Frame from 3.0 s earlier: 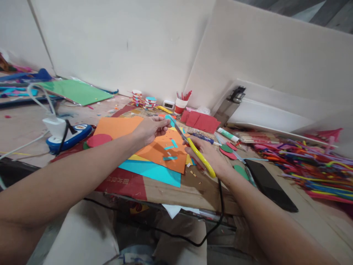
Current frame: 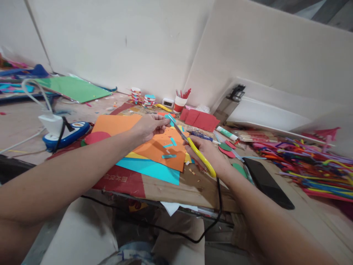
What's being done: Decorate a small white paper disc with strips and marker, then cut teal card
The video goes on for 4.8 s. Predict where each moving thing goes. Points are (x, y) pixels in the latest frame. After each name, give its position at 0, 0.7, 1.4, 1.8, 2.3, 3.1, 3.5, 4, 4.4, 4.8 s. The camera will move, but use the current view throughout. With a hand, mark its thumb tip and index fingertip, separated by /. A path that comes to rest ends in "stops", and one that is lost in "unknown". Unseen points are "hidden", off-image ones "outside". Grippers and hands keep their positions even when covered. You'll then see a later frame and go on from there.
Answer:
small teal card piece: (169, 119) (169, 120) (168, 122) (168, 122) (168, 124) (169, 123) (170, 124) (171, 125) stops
left hand: (170, 120)/(168, 122) (169, 122)/(168, 122) (168, 124)/(167, 123) (169, 125)/(168, 124) (170, 127)/(168, 127) (172, 127)/(169, 125) (172, 128)/(170, 125) (173, 129)/(174, 126) (174, 129)/(169, 129) (172, 131)/(168, 131)

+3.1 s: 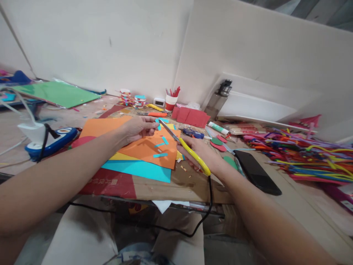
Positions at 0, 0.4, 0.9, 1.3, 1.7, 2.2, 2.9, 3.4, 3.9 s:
small teal card piece: (158, 122) (159, 123) (160, 124) (158, 125) (159, 127) (159, 129) (161, 131) stops
left hand: (161, 126)/(158, 124) (161, 126)/(159, 124) (162, 127)/(163, 125) (163, 128)/(158, 127) (162, 130)/(157, 130) (161, 131)/(158, 130) (162, 133)/(160, 130) stops
right hand: (176, 147)/(179, 151) (177, 146)/(179, 151) (176, 146)/(177, 150) (176, 147)/(176, 150) (178, 146)/(179, 149) (180, 146)/(179, 149) (186, 151)/(183, 150) (183, 148)/(184, 150) (183, 152)/(183, 153)

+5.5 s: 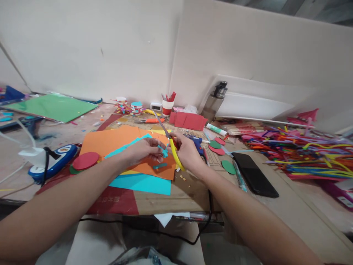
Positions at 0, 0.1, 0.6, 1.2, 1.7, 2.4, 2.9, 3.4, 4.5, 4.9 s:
yellow-handled scissors: (173, 145) (175, 144) (186, 140) (187, 139) (188, 139) (188, 139) (187, 140) (186, 140) (187, 139) (189, 138)
left hand: (164, 152)/(164, 149) (164, 152)/(163, 148) (164, 152)/(160, 151) (159, 149)/(156, 148) (162, 163)/(157, 163) (158, 155)/(154, 155) (158, 156)/(155, 159) (161, 156)/(158, 158) (160, 151)/(156, 153) (162, 147)/(164, 148)
right hand: (167, 149)/(166, 137) (170, 148)/(168, 136) (177, 146)/(177, 135) (177, 144)/(178, 135) (178, 142)/(180, 133) (178, 142)/(179, 135) (178, 144)/(178, 134) (177, 146)/(177, 135) (177, 143)/(178, 135) (179, 140)/(181, 133)

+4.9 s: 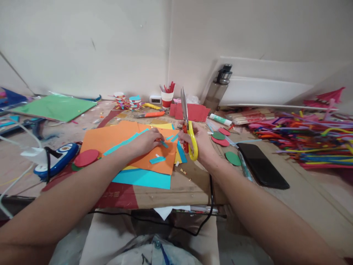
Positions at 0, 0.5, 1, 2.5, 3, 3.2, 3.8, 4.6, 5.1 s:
yellow-handled scissors: (189, 130) (188, 130) (187, 131) (188, 130) (184, 133) (182, 133) (178, 139) stops
short teal card strip: (164, 144) (165, 146) (166, 146) (161, 157) (169, 136) (162, 126) (155, 121) (153, 123) (152, 125)
left hand: (162, 141)/(165, 142) (162, 144)/(163, 143) (163, 144)/(163, 144) (164, 152)/(160, 153) (171, 137)/(166, 140) (164, 129)/(162, 132) (158, 123)/(158, 124) (156, 126)/(156, 127) (156, 127)/(155, 127)
right hand: (177, 133)/(180, 125) (177, 135)/(180, 125) (176, 134)/(179, 126) (176, 135)/(179, 127) (173, 136)/(174, 127) (172, 135)/(174, 126) (168, 141)/(173, 144) (167, 146)/(167, 145) (167, 146)/(169, 147)

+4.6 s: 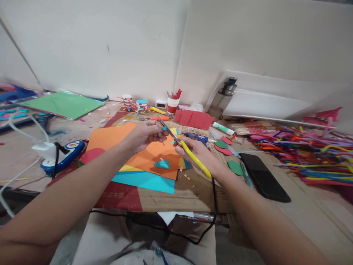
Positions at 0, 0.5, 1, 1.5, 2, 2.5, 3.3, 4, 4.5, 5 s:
yellow-handled scissors: (184, 146) (184, 147) (184, 147) (184, 147) (184, 147) (184, 145) (194, 136) (184, 143) stops
short teal card strip: (164, 128) (164, 130) (164, 130) (165, 127) (164, 127) (164, 126) (179, 141) (165, 123) (166, 125) (167, 126)
left hand: (165, 130)/(164, 131) (164, 131)/(163, 132) (164, 132)/(163, 133) (164, 128)/(166, 131) (164, 127)/(165, 130) (164, 126)/(164, 128) (178, 141)/(177, 142) (168, 128)/(164, 127) (171, 131)/(165, 128) (171, 131)/(165, 129)
right hand: (174, 150)/(174, 149) (174, 151)/(175, 152) (174, 151)/(176, 152) (174, 150)/(175, 150) (175, 149)/(175, 150) (175, 148)/(178, 151) (180, 141)/(185, 131) (175, 144)/(176, 143) (173, 147)/(173, 148) (172, 148)/(173, 148)

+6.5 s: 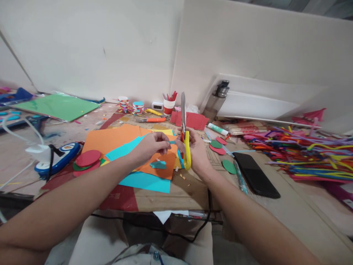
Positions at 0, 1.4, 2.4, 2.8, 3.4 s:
yellow-handled scissors: (186, 137) (176, 145) (176, 147) (188, 140) (187, 140)
short teal card strip: (172, 143) (162, 126) (163, 127) (164, 147) (165, 157)
left hand: (171, 146)/(168, 145) (160, 127)/(161, 127) (164, 127)/(163, 131) (169, 145)/(163, 147) (165, 158)/(163, 155)
right hand: (173, 140)/(178, 129) (167, 147)/(168, 145) (165, 148)/(170, 152) (179, 135)/(181, 144) (178, 136)/(181, 143)

